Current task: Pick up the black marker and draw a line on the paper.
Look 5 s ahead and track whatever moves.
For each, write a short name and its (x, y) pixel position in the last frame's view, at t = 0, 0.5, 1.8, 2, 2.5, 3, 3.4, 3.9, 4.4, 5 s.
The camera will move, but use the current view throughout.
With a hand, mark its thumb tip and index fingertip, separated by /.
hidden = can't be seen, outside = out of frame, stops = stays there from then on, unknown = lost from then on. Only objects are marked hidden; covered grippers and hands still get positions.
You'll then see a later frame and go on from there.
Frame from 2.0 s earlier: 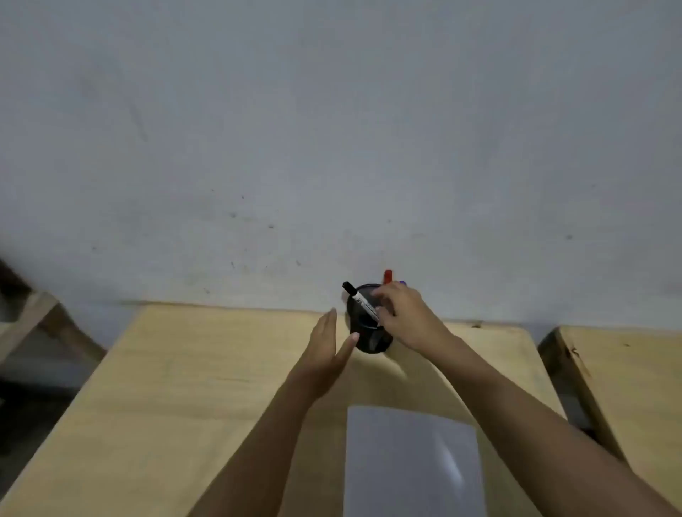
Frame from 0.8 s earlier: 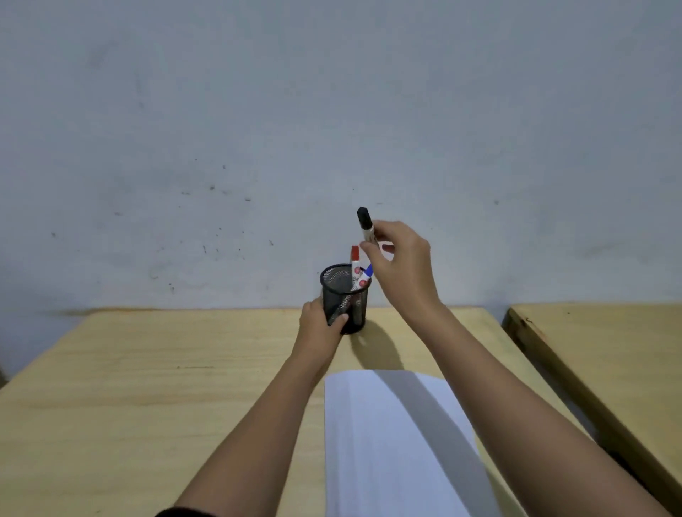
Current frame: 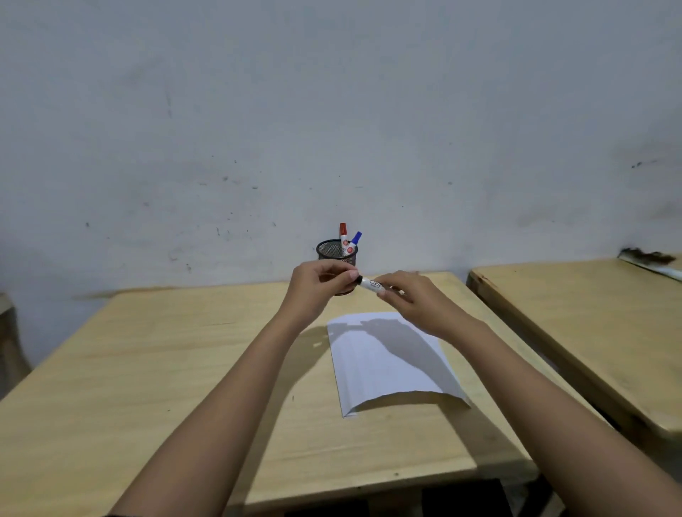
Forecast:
black marker: (378, 288) (378, 262) (373, 267) (384, 269) (378, 263) (361, 292) (357, 293) (356, 293) (367, 293) (387, 261)
black marker cap: (356, 278) (336, 262) (289, 307) (294, 311) stops
left hand: (354, 275)/(359, 273) (334, 260)/(339, 259) (291, 310)/(298, 313) (299, 316)/(301, 318) (336, 327)/(335, 323) (344, 352)/(339, 332) (343, 353)/(338, 331) (344, 353)/(339, 331) (344, 352)/(339, 331) (299, 309)/(297, 300)
right hand: (378, 290)/(371, 292) (388, 259)/(390, 257) (374, 257)/(374, 259) (388, 253)/(388, 262) (357, 263)/(361, 265) (340, 298)/(351, 300) (337, 300)/(345, 298) (337, 303)/(344, 298) (344, 294)/(355, 295) (364, 263)/(371, 261)

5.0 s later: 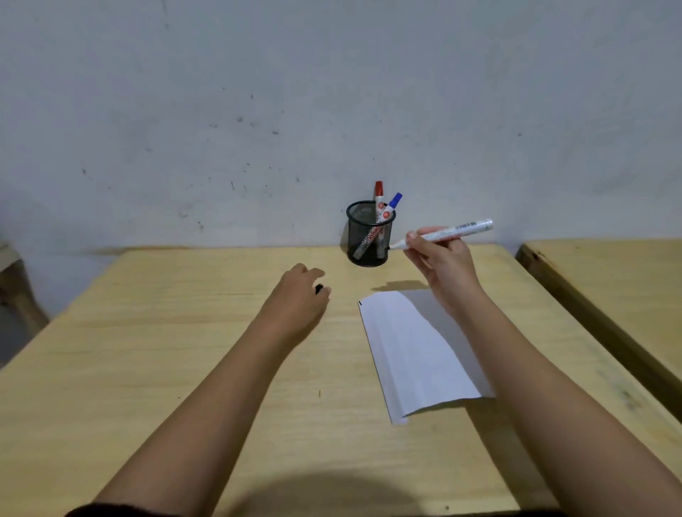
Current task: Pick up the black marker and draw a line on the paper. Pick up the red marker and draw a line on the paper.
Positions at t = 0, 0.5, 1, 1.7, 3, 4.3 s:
black marker: (439, 236) (432, 237) (432, 237) (401, 198) (362, 192) (360, 221)
black marker cap: (319, 289) (356, 252) (379, 251) (351, 193) (363, 175) (353, 189)
left hand: (326, 284)/(322, 272) (353, 252)/(355, 247) (376, 250)/(380, 244) (347, 191)/(349, 188) (380, 243)/(364, 225) (380, 244)/(367, 222)
right hand: (409, 235)/(419, 234) (398, 238)/(409, 235) (395, 240)/(407, 235) (414, 206)/(411, 202) (360, 206)/(364, 200) (376, 204)/(383, 200)

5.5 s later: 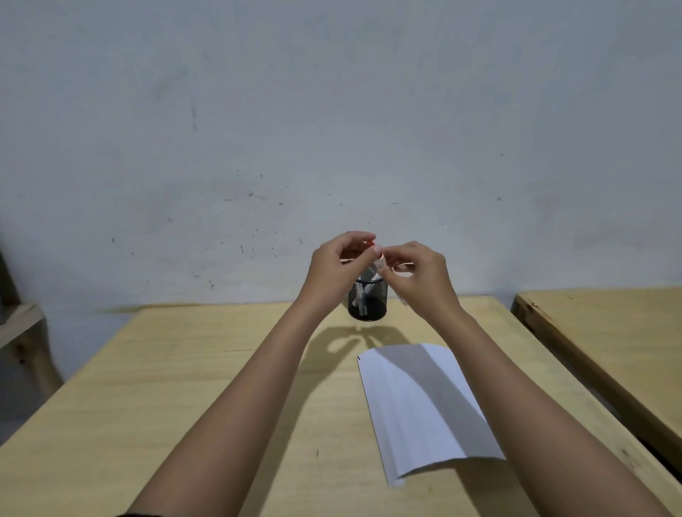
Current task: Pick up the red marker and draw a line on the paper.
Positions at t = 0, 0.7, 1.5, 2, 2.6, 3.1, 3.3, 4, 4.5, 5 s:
red marker: (384, 264) (400, 274) (398, 276) (398, 282) (413, 289) (397, 310) (397, 319) (394, 326) stops
red marker cap: (371, 244) (356, 264) (353, 285) (321, 321) (322, 332) (322, 341) stops
left hand: (378, 246)/(377, 238) (351, 261)/(356, 259) (347, 278)/(359, 290) (315, 313)/(319, 318) (325, 323)/(317, 318) (376, 385)/(370, 367) (379, 391)/(369, 371) stops
right hand: (379, 266)/(376, 257) (409, 284)/(417, 274) (406, 276)/(410, 268) (403, 278)/(407, 274) (397, 288)/(417, 285) (363, 316)/(372, 314) (372, 318)/(379, 321) (368, 336)/(377, 332) stops

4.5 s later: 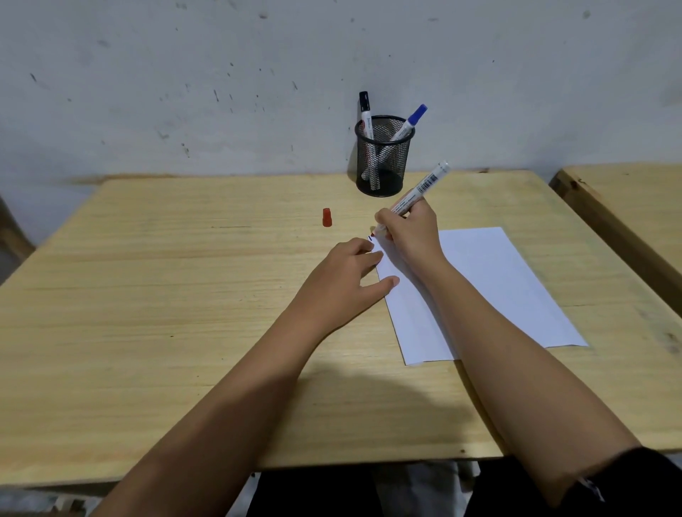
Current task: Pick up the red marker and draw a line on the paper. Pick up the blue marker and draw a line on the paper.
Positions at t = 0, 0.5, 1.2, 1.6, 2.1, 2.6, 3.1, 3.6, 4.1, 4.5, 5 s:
red marker: (411, 198) (412, 197) (445, 162) (484, 123) (504, 107) (515, 92) (502, 102) (424, 120) (463, 60) (432, 92) (385, 114)
red marker cap: (327, 217) (327, 217) (327, 217) (324, 207) (395, 132) (408, 129) (412, 142) (382, 100) (499, 44) (448, 93) (375, 94)
left hand: (396, 274)/(384, 252) (397, 274)/(385, 249) (388, 259)/(379, 243) (333, 208)/(328, 217) (390, 134)/(394, 132) (404, 122)/(409, 125) (405, 139)/(411, 140) (384, 87)/(385, 85) (382, 160)/(358, 158) (404, 162)/(381, 145) (397, 166)/(378, 148)
right hand: (378, 212)/(390, 206) (381, 215)/(393, 210) (392, 169)/(407, 169) (418, 140)/(435, 134) (429, 123)/(447, 121) (429, 123)/(445, 114) (419, 139)/(436, 129) (419, 166)/(422, 147) (428, 102)/(448, 82) (416, 115)/(419, 118) (408, 119)/(418, 108)

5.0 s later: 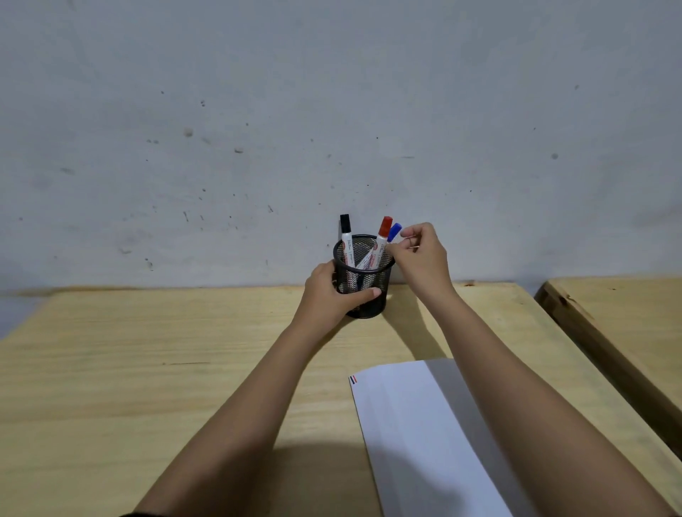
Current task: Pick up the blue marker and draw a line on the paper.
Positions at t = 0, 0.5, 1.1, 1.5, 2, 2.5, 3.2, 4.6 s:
blue marker: (368, 259) (383, 248) (453, 249) (419, 357) (405, 329) (415, 317) (446, 319) (404, 339)
blue marker cap: (394, 231) (404, 222) (464, 191) (390, 301) (346, 293) (347, 302) (291, 348) (305, 362)
left hand: (378, 291)/(358, 268) (379, 289)/(356, 264) (348, 258)/(347, 248) (396, 301)/(399, 281) (342, 289)/(349, 285) (339, 296)/(346, 294) (291, 350)/(300, 348) (387, 432)/(365, 419)
right hand: (389, 243)/(399, 233) (383, 236)/(387, 232) (445, 219)/(439, 204) (389, 325)/(377, 314) (422, 336)/(417, 321) (431, 299)/(431, 299) (464, 294)/(457, 307) (368, 350)/(379, 345)

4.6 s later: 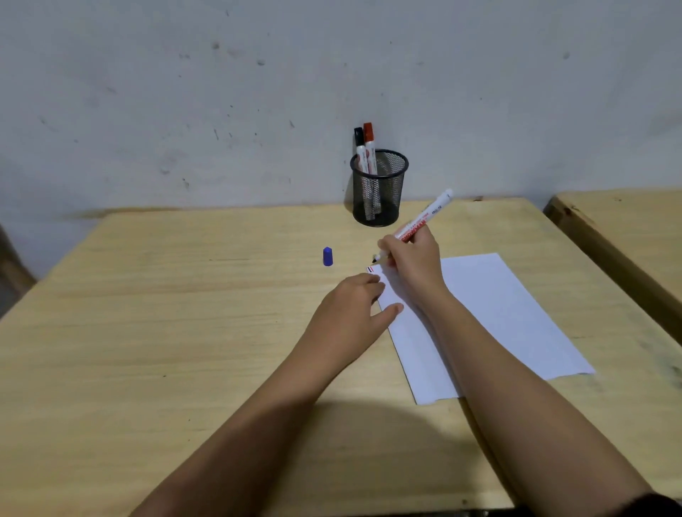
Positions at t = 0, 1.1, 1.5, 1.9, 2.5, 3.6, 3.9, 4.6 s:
blue marker: (415, 225) (413, 224) (442, 223) (475, 193) (474, 169) (408, 179) (443, 124) (402, 157)
blue marker cap: (327, 256) (327, 256) (327, 256) (327, 256) (393, 176) (388, 135) (477, 85) (413, 130)
left hand: (400, 297)/(380, 295) (400, 298)/(380, 290) (398, 299)/(384, 292) (344, 248)/(339, 238) (389, 174)/(392, 169) (391, 110)/(390, 110) (376, 143)/(364, 153) (396, 194)/(376, 167)
right hand: (383, 240)/(393, 236) (385, 243)/(393, 240) (401, 215)/(414, 216) (430, 186)/(444, 182) (420, 171)/(435, 161) (403, 202)/(403, 190) (419, 143)/(433, 126) (398, 146)/(401, 149)

